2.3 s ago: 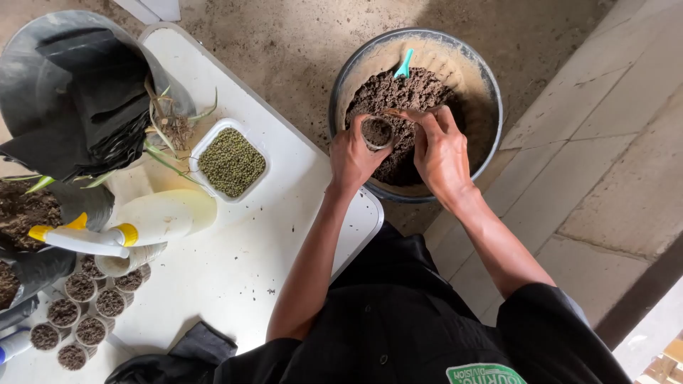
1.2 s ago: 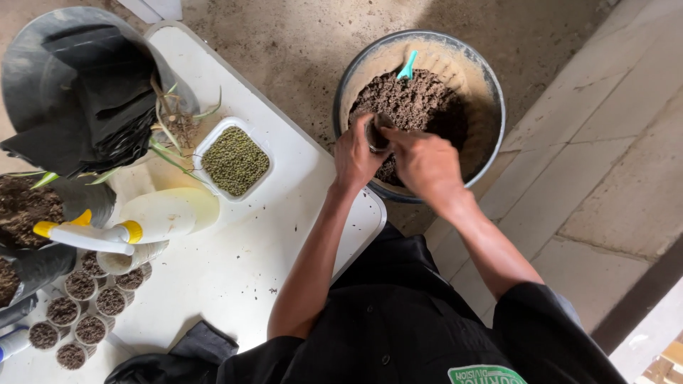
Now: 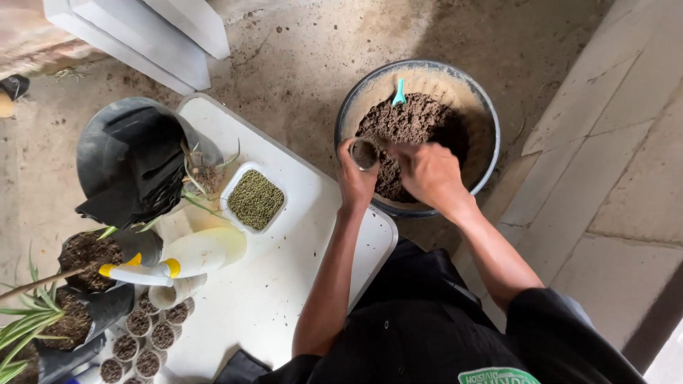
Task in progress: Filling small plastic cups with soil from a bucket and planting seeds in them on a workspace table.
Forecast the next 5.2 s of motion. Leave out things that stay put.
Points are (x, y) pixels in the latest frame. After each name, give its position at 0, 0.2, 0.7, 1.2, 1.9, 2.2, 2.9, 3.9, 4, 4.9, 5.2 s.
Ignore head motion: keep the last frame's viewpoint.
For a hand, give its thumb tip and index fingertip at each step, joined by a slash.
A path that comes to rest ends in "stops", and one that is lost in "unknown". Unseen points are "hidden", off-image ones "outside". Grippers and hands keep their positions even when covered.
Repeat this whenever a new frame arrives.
small plastic cup of soil: (363, 154) (365, 151) (370, 148) (363, 154) (383, 154) (386, 157) (382, 159) (381, 160) (377, 158) (375, 164) (373, 157)
orange plastic scoop: (393, 149) (389, 148) (379, 144) (417, 153) (430, 156) (417, 136) (388, 160) hidden hidden hidden hidden
left hand: (378, 155)/(355, 135) (374, 154)/(356, 132) (384, 151)/(366, 126) (379, 157)/(349, 136) (393, 166)/(371, 140) (399, 167)/(374, 144) (397, 170)/(373, 145) (391, 170)/(373, 147) (387, 172)/(371, 148) (385, 167)/(366, 150) (380, 164)/(363, 148)
right hand: (394, 160)/(384, 157) (374, 175)/(368, 176) (386, 168)/(376, 162) (422, 151)/(424, 150) (432, 156)/(433, 156) (423, 141)/(414, 132) (399, 168)/(397, 166) (387, 180)/(384, 174) (378, 177)/(377, 173) (382, 172)/(380, 168) (380, 173)/(375, 166)

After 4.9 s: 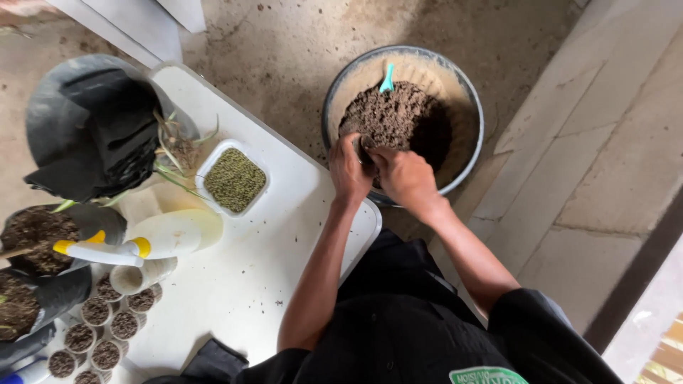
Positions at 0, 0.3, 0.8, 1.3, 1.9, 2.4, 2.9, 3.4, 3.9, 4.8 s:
orange plastic scoop: hidden hidden hidden hidden hidden hidden hidden hidden (399, 148) (376, 138)
right hand: (372, 157)/(370, 154) (371, 158)/(365, 151) (380, 166)/(375, 161) (383, 162)/(375, 161) (371, 158)/(368, 154) (368, 160)/(364, 157) (371, 167)/(364, 162) (373, 170)/(367, 166) (404, 163)/(400, 160) (378, 153)/(371, 151)

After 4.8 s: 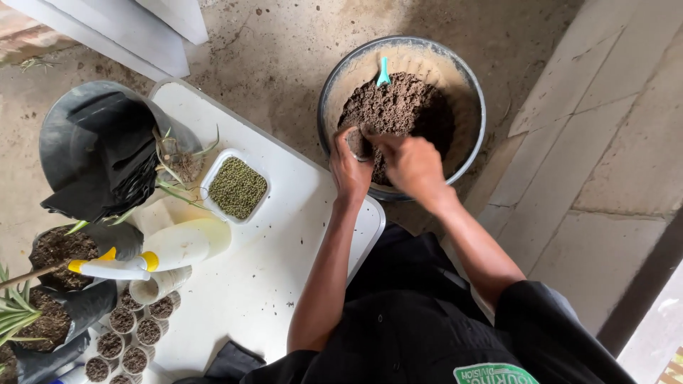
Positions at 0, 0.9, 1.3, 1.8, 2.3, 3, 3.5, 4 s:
orange plastic scoop: (371, 133) (417, 148) (413, 143) (378, 131) (376, 126) (375, 131) (374, 143) (388, 119)
left hand: (371, 146)/(353, 125) (376, 146)/(353, 123) (377, 147)/(355, 124) (385, 150)/(357, 126) stops
right hand: (374, 148)/(368, 146) (423, 144)/(429, 142) (423, 139)/(421, 140) (398, 135)/(386, 129) (396, 129)/(393, 127) (388, 142)/(385, 133) (384, 146)/(375, 142) (406, 132)/(394, 123)

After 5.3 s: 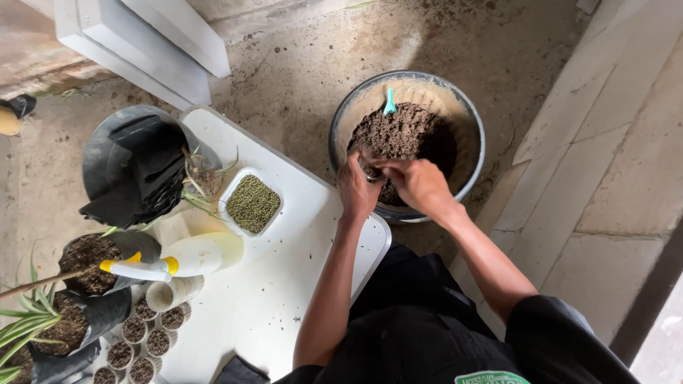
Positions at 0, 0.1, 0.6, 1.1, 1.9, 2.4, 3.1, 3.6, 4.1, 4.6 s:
small plastic cup of soil: (370, 167) (371, 166) (369, 166) (331, 182) (274, 246) (260, 296) (225, 367) (204, 361) (196, 369) (194, 359)
orange plastic scoop: (377, 160) (380, 157) (394, 157) (407, 187) (406, 197) stops
white and yellow spray bottle: (189, 257) (189, 257) (189, 257) (189, 257) (189, 257) (189, 257) (189, 257) (189, 257) (209, 271) (279, 317)
left hand: (385, 171)/(362, 154) (384, 171)/(363, 154) (381, 171)/(362, 153) (349, 184)/(317, 168) (292, 245)/(249, 234) (280, 293)/(237, 292) (240, 356)/(204, 371) (221, 351)/(185, 364) (213, 358)/(171, 371) (214, 347)/(164, 365)
right hand: (386, 172)/(379, 171) (388, 174)/(379, 173) (394, 166)/(390, 163) (406, 183)/(418, 183) (391, 157)/(408, 137) (349, 187)/(344, 170) (252, 325)/(236, 327) (186, 281)/(150, 247) (157, 303)/(150, 291) (218, 362)/(230, 346)

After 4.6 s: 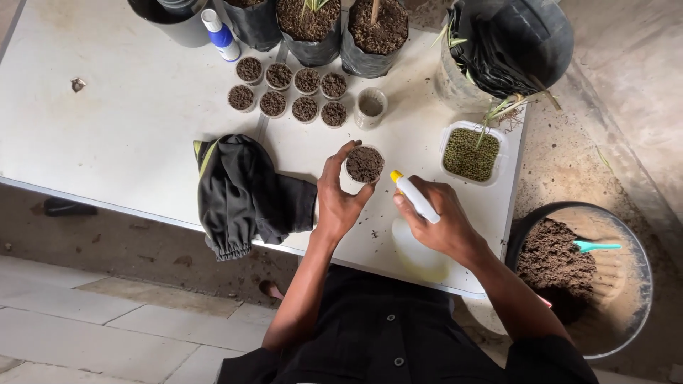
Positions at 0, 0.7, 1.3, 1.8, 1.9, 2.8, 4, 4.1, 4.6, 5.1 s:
small plastic cup of soil: (363, 167) (355, 174) (364, 178) (364, 167) (366, 166) (388, 172) (374, 167) stops
left hand: (375, 180)/(353, 143) (360, 188)/(346, 148) (367, 195)/(358, 159) (367, 185)/(355, 145) (370, 183)/(356, 144) (391, 188)/(381, 148) (376, 184)/(365, 143) (376, 184)/(366, 141) (380, 190)/(373, 146) (378, 185)/(367, 143)
right hand: (395, 199)/(403, 202) (384, 199)/(391, 202) (375, 203)/(381, 203) (392, 202)/(397, 203) (393, 202)/(396, 201) (391, 209)/(393, 207) (401, 208)/(405, 211) (393, 213)/(397, 214) stops

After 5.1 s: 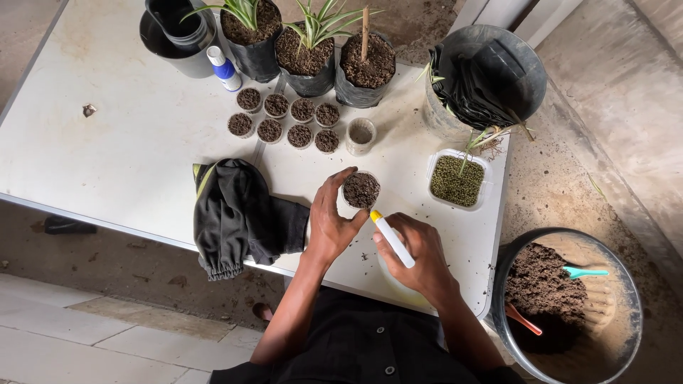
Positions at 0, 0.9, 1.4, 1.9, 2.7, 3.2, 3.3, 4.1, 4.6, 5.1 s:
small plastic cup of soil: (360, 193) (321, 182) (327, 160) (341, 133) (352, 122) stops
white and yellow spray bottle: (397, 261) (409, 237) stops
stack of empty plastic cups: (361, 135) (361, 135) (361, 135) (380, 136) (392, 139) (393, 141) (393, 141) (391, 140) stops
left hand: (363, 209)/(352, 170) (333, 191)/(309, 166) (336, 169)/(313, 139) (346, 147)/(332, 114) (358, 147)/(352, 107) (395, 160)/(387, 124) (395, 161)/(387, 124) (392, 158)/(388, 124) (399, 156)/(391, 122) (397, 155)/(387, 125)
right hand: (373, 236)/(379, 235) (410, 283)/(438, 216) (374, 153)/(387, 111) (369, 151)/(381, 117) (375, 155)/(399, 115) (380, 151)/(400, 125) (382, 149)/(400, 124) (385, 149)/(398, 124) (381, 147)/(396, 135) (380, 147)/(399, 128)

